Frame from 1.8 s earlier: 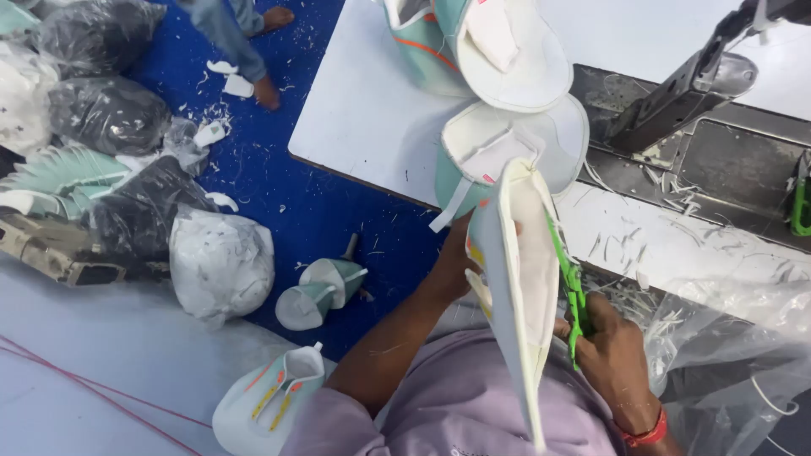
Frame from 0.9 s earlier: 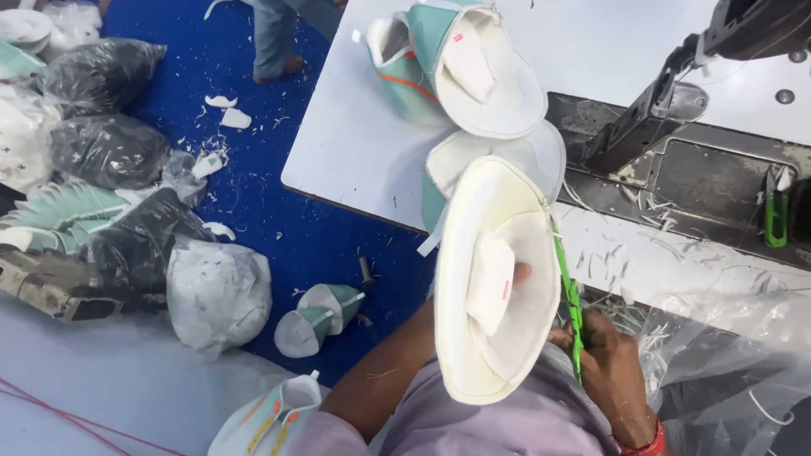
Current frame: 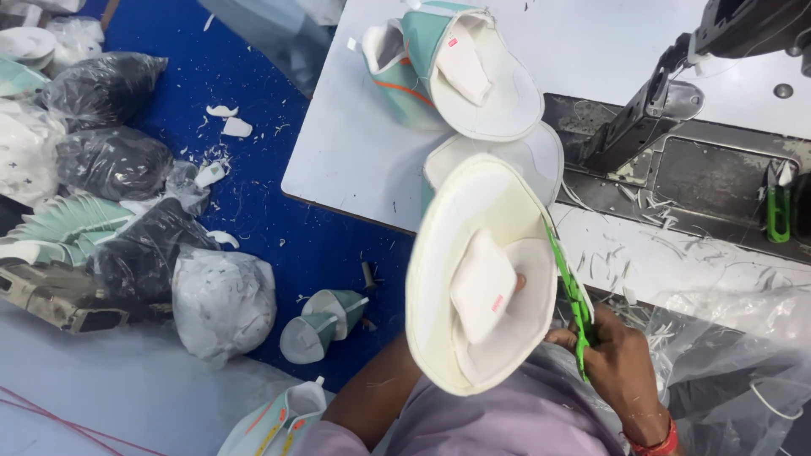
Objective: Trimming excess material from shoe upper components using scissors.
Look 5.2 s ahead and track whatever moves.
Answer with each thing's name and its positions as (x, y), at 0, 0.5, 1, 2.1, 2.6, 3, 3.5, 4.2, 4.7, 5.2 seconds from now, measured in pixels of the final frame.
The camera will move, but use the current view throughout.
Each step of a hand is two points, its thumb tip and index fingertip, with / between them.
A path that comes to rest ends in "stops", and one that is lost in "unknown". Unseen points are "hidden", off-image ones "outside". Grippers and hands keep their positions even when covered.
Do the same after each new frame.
green scissors: (575, 301) (572, 302) (585, 291) hidden (618, 309) (586, 300) (570, 292) (555, 279) (530, 254) (508, 250)
mint and white shoe upper: (482, 272) (461, 265) (399, 223) (331, 374) stops
mint and white shoe upper: (501, 149) (501, 149) (501, 149) (628, 333) (424, 119) (497, 134) (455, 141) hidden hidden hidden
mint and white shoe upper: (395, 76) (395, 76) (395, 76) (503, 154) (666, 198) stops
left hand: (423, 279)/(436, 260) (420, 239)/(437, 218) (393, 226)/(412, 202) (532, 354)/(497, 324) (346, 161)/(364, 138) (409, 176)/(431, 162) (353, 204)/(373, 173) unknown
right hand: (551, 338)/(583, 335) (547, 342)/(570, 339) (560, 331)/(575, 334) (600, 338)/(601, 350) (596, 344)/(588, 348) (566, 342)/(558, 348) (597, 349)/(545, 344) (575, 319)/(543, 334) (562, 264)/(522, 295) (573, 293)/(485, 311)

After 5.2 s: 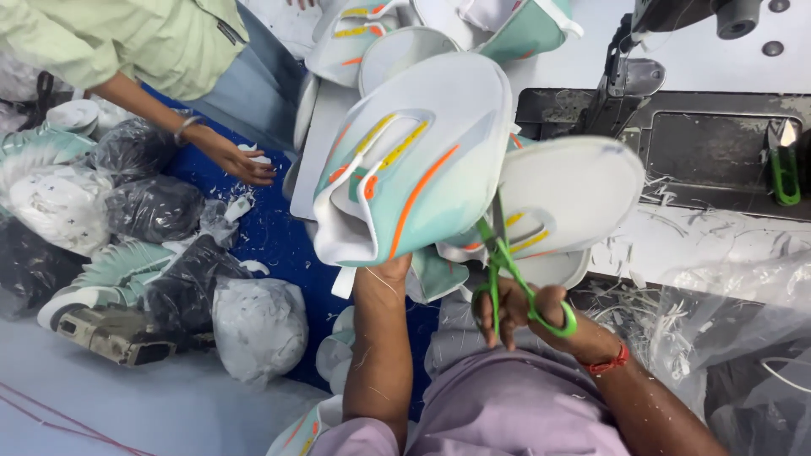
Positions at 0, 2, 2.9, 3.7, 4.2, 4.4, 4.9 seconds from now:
green scissors: (503, 256) (620, 285) (706, 241) (588, 296) (577, 286) (578, 286) (571, 293)
mint and white shoe upper: hidden (447, 214) (515, 259) (450, 184) (460, 197) (465, 202) (451, 190)
right hand: (567, 293)/(490, 318) (597, 285)/(601, 276) (587, 302)/(572, 249) (565, 337)/(617, 329) (561, 325)/(614, 324) (562, 321)/(612, 321) (553, 334)/(609, 331)

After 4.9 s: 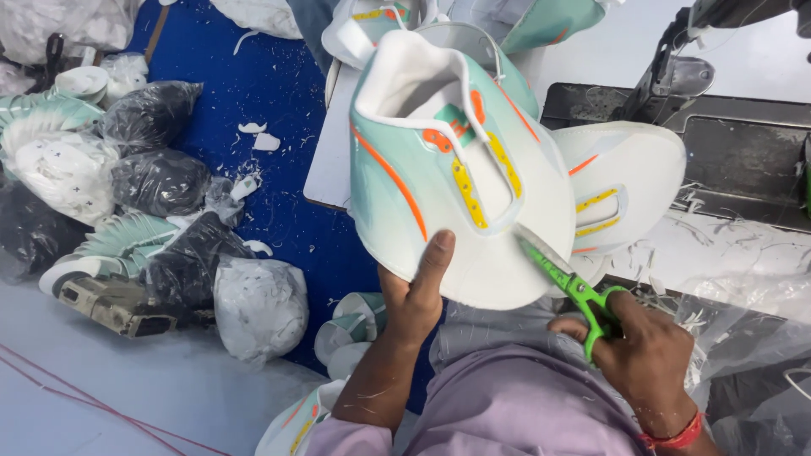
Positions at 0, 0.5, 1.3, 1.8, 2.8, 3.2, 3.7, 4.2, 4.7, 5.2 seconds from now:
green scissors: (574, 286) (564, 291) (571, 291) (574, 282) (572, 301) (556, 321) (604, 297) (624, 264) (679, 267) (720, 233)
mint and white shoe upper: (459, 175) (473, 182) (485, 188) (491, 190) (515, 224) (512, 205) (502, 211) (511, 227) (506, 215) (549, 236)
left hand: (450, 241)/(428, 195) (462, 247)/(426, 194) (480, 260)/(467, 214) (487, 265)/(477, 222) (480, 257)/(485, 222) (447, 233)/(446, 201) (436, 228)/(437, 204) (453, 241)/(458, 211) (449, 235)/(455, 209) (456, 257)/(464, 211)
right hand: (554, 325)/(610, 324) (540, 334)/(597, 333) (580, 363)/(575, 342) (562, 344)/(571, 337) (546, 339)/(575, 330) (603, 390)/(562, 388) (573, 357)/(604, 335) (593, 310)/(657, 313) (613, 306)/(652, 302) (693, 319)/(621, 258)

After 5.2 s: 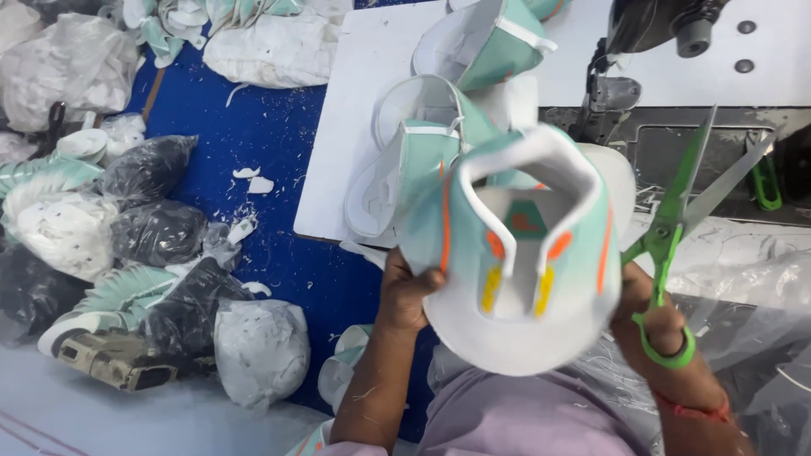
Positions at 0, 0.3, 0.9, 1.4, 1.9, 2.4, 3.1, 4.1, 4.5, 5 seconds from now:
green scissors: (667, 231) (741, 222) (572, 255) (542, 260) (552, 262) (551, 270) (566, 262) (593, 245) (574, 268) (576, 255)
mint and white shoe upper: (517, 247) (549, 213) (352, 212) (393, 221) (406, 212) (424, 217) (433, 196) (472, 192) (487, 203) (491, 202)
left hand: (434, 274)/(439, 232) (441, 235)/(416, 195) (392, 270)/(375, 222) (440, 298)/(429, 258) (443, 297)/(434, 263) (464, 310)/(458, 285) (452, 274)/(461, 257) (469, 283)/(485, 271) (471, 301)/(482, 287) (474, 300)/(483, 283)
right hand: (652, 312)/(588, 263) (601, 286)/(588, 213) (516, 319)/(519, 289) (514, 319)/(577, 278) (526, 330)/(576, 274) (528, 330)/(577, 299) (538, 310)/(589, 293) (566, 297)/(587, 280) (563, 336)/(573, 302) (558, 319)/(572, 306)

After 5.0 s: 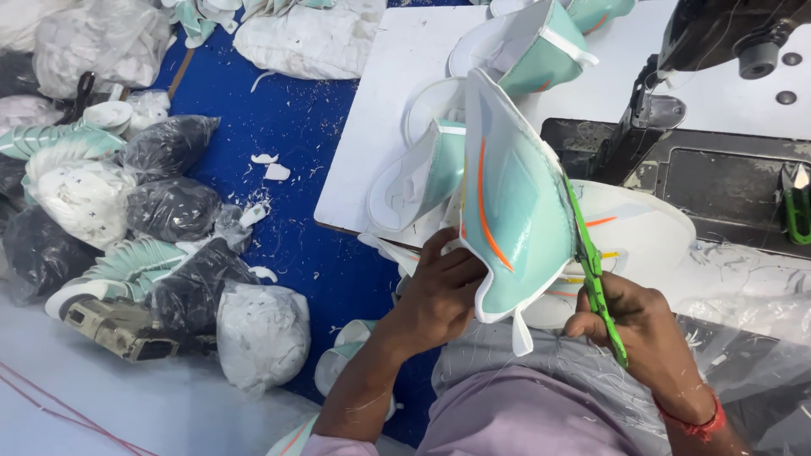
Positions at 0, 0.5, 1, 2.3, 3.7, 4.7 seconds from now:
green scissors: (592, 266) (666, 278) (715, 280) (570, 304) (626, 281) (691, 289)
mint and white shoe upper: (517, 203) (495, 202) (465, 188) (417, 212) (451, 275) (568, 204)
left hand: (489, 298)/(500, 282) (487, 285)/(496, 260) (466, 277)/(478, 255) (398, 201)/(400, 190) (367, 214)/(387, 243) (503, 270)/(511, 244)
right hand: (568, 327)/(582, 316) (566, 316)/(598, 297) (589, 293)/(622, 293) (533, 350)/(592, 321) (573, 331)/(600, 303) (619, 317)/(629, 311)

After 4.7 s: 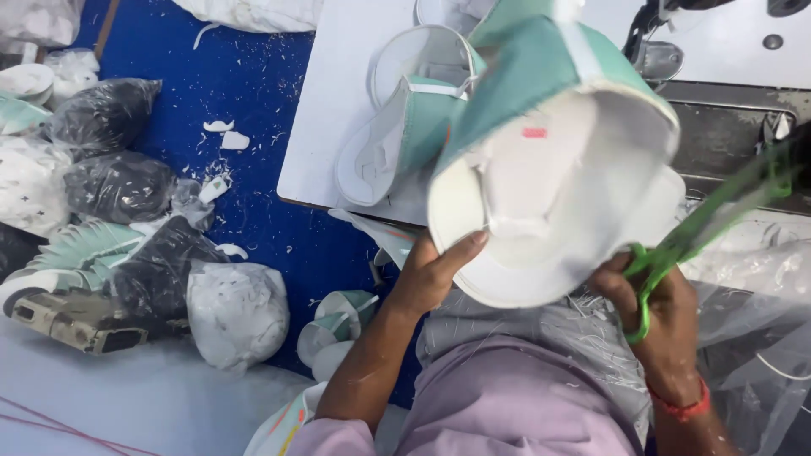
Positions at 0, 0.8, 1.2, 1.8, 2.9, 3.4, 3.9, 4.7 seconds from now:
green scissors: (678, 247) (589, 270) (589, 264) (579, 276) (655, 328) (672, 251) (678, 263) (713, 267)
mint and white shoe upper: (551, 165) (516, 152) (528, 154) (534, 155) (598, 197) (566, 193) (563, 180) (596, 179)
left hand: (483, 241)/(491, 211) (471, 244)/(472, 218) (480, 250)/(483, 223) (490, 254)/(493, 234) (502, 260)/(500, 242) (472, 268)/(459, 229) (520, 367)/(520, 368) (397, 213)/(391, 183)
right hand: (604, 280)/(614, 272) (577, 300)/(626, 313) (576, 296)/(624, 304) (558, 315)/(616, 311) (617, 306)/(605, 266) (568, 291)/(570, 262) (573, 293)/(576, 270) (585, 292)/(602, 250)

